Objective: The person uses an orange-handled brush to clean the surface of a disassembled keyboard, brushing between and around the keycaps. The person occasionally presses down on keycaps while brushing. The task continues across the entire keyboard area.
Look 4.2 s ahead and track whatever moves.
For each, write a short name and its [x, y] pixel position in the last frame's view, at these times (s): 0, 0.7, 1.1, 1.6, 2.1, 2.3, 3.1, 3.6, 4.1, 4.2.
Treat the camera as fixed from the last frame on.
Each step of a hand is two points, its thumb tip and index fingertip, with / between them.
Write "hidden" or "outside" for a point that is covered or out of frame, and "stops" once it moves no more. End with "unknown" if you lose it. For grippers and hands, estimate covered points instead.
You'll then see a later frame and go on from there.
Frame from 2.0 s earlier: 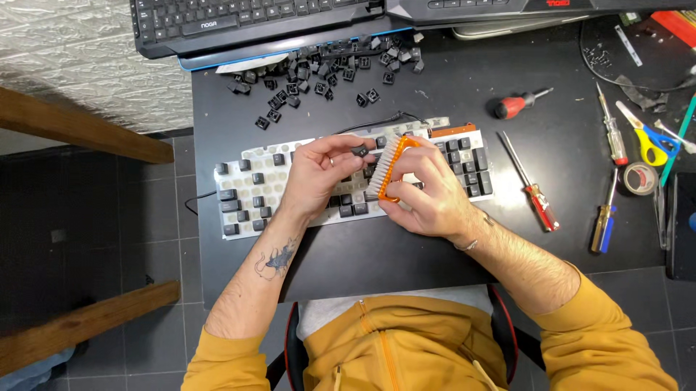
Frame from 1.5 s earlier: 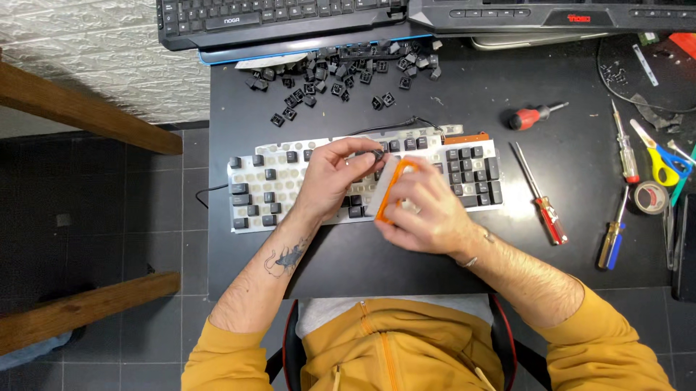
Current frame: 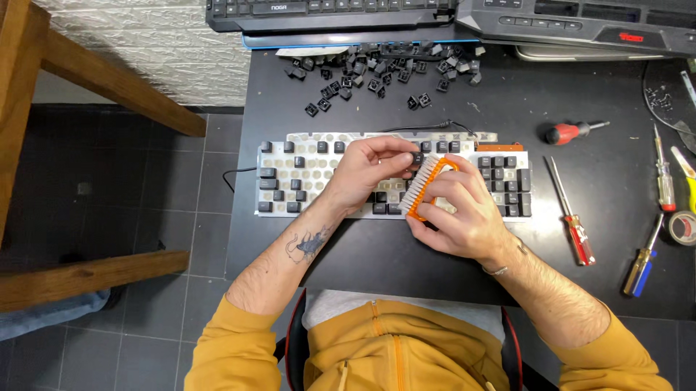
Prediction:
orange-handled brush with white bristles: [426, 187] [424, 186] [424, 186] [424, 185] [424, 185] [425, 185] [426, 189] [432, 193] [471, 145] [448, 177]
left hand: [410, 158]/[416, 146] [413, 160]/[418, 148] [413, 161]/[419, 150] [415, 162]/[419, 150] [416, 164]/[420, 152] [417, 170]/[421, 158] stops
right hand: [406, 209]/[420, 211] [407, 208]/[419, 211] [406, 208]/[420, 211] [406, 208]/[420, 211] [405, 208]/[419, 211] [409, 208]/[421, 211] [409, 217]/[421, 220] [419, 227]/[433, 224] [452, 164]/[464, 178] [437, 200]/[447, 205]

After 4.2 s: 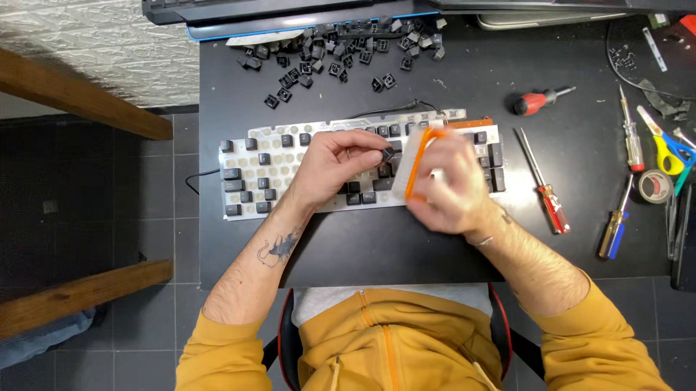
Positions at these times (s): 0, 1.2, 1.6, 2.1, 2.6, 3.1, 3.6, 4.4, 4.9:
orange-handled brush with white bristles: [416, 162] [433, 127] [390, 174] [397, 166] [448, 112] [383, 180] [420, 138] [417, 130] [437, 118]
black keycap: [387, 154] [382, 152] [367, 135] [377, 137] [390, 164] [376, 134] [387, 150] [374, 138] [385, 169]
left hand: [379, 157]/[384, 143] [381, 152]/[388, 141] [372, 144]/[370, 124] [375, 138]/[379, 123] [387, 166]/[388, 151] [375, 138]/[374, 123] [382, 153]/[383, 139] [369, 137]/[374, 124] [380, 173]/[383, 156]
right hand: [408, 188]/[418, 191] [410, 155]/[427, 159] [376, 208]/[392, 201] [379, 194]/[394, 192] [419, 136]/[435, 146] [374, 212]/[388, 207] [402, 167]/[416, 177] [393, 159]/[411, 164] [414, 141]/[429, 157]

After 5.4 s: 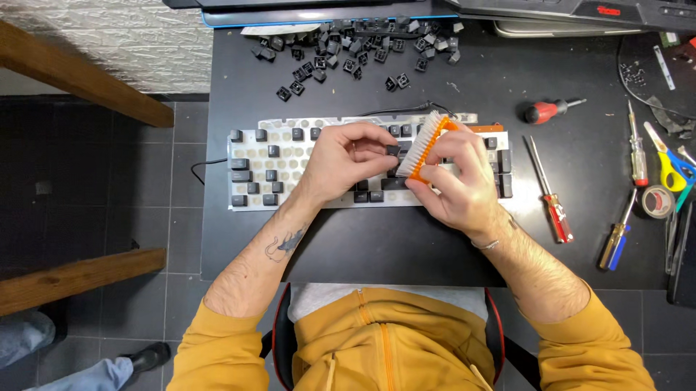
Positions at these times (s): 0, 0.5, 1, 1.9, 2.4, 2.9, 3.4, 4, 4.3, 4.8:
orange-handled brush with white bristles: [424, 146] [419, 160] [445, 136] [388, 188] [384, 196] [421, 148] [424, 149] [403, 172] stops
black keycap: [393, 151] [396, 153] [399, 160] [391, 140] [383, 130] [398, 148] [402, 153] [381, 128] [381, 131] [384, 135]
left hand: [396, 163]/[394, 140] [397, 154]/[403, 142] [395, 165]/[385, 147] [390, 142]/[390, 128] [383, 135]/[384, 121] [397, 156]/[396, 137] [400, 161]/[401, 143] [382, 134]/[381, 119] [385, 139]/[382, 121] [389, 145]/[387, 125]
right hand: [403, 177]/[424, 178] [402, 196]/[419, 186] [431, 152]/[441, 170] [377, 217]/[392, 214] [375, 224]/[392, 220] [397, 177]/[416, 179] [402, 180]/[423, 180] [388, 201]/[408, 199] stops

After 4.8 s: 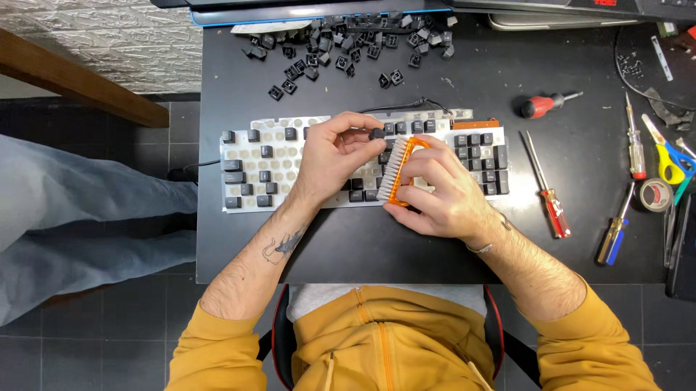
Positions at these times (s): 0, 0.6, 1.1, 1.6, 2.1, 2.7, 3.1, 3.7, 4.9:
orange-handled brush with white bristles: [398, 171] [414, 169] [414, 156] [423, 150] [387, 191] [466, 106] [432, 132] [451, 115] [379, 186]
black keycap: [377, 134] [386, 144] [389, 143] [392, 142] [377, 130] [387, 144] [380, 143] [398, 172] [320, 131]
left hand: [383, 144]/[380, 123] [389, 145]/[390, 134] [398, 163]/[403, 153] [388, 148]/[393, 130] [374, 136]/[375, 121] [384, 148]/[389, 131] [391, 151]/[389, 130] [400, 179]/[403, 166] [324, 138]/[325, 122]
right hand: [383, 200]/[402, 198] [400, 199]/[415, 188] [397, 183]/[412, 183] [410, 176]/[424, 179] [380, 219]/[394, 215] [440, 126]/[451, 135] [410, 150]/[423, 156] [426, 133]/[442, 138] [374, 213]/[384, 209]

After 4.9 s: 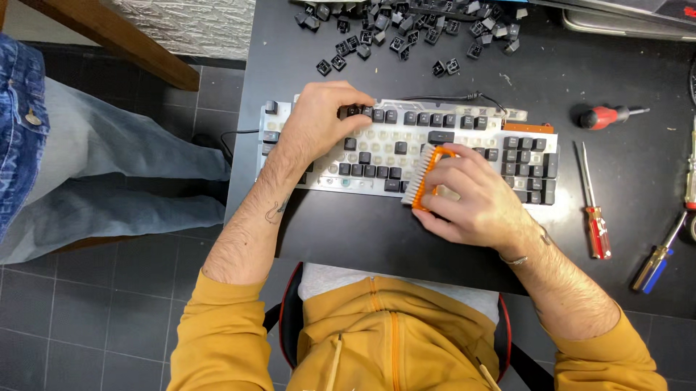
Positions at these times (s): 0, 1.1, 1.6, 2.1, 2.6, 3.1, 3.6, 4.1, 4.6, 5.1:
left hand: [368, 120]/[373, 104] [365, 118]/[372, 104] [366, 119]/[373, 104] [364, 119]/[371, 106] [364, 121]/[369, 107] [362, 117]/[368, 102] [366, 106]/[374, 96] [387, 161]/[378, 120] [402, 161]/[395, 115] [403, 158]/[391, 115]

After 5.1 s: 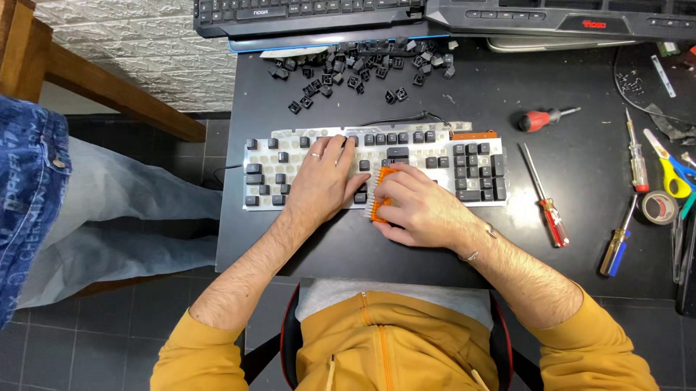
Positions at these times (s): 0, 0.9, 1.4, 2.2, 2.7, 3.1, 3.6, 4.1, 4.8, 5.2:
orange-handled brush with white bristles: [381, 194] [380, 195] [381, 194] [381, 194] [380, 195] [381, 197] [382, 196] [398, 171] [426, 155] [409, 173]
black keycap: [306, 102] [306, 102] [306, 102] [306, 102] [306, 102] [306, 102] [306, 103] [361, 126] [389, 165] hidden
left hand: [369, 174]/[353, 139] [368, 169]/[354, 137] [366, 167]/[354, 137] [362, 164]/[353, 140] [363, 167]/[353, 137] [289, 90]/[276, 42] [310, 112]/[303, 100] [363, 140]/[363, 115] [391, 169]/[393, 158] [398, 180]/[392, 172]
right hand: [374, 221]/[387, 214] [373, 220]/[386, 214] [373, 220]/[387, 214] [374, 221]/[386, 214] [373, 221]/[386, 215] [374, 221]/[393, 218] [375, 221]/[386, 215] [386, 198]/[396, 193] [405, 180]/[416, 185] [398, 184]/[410, 187]

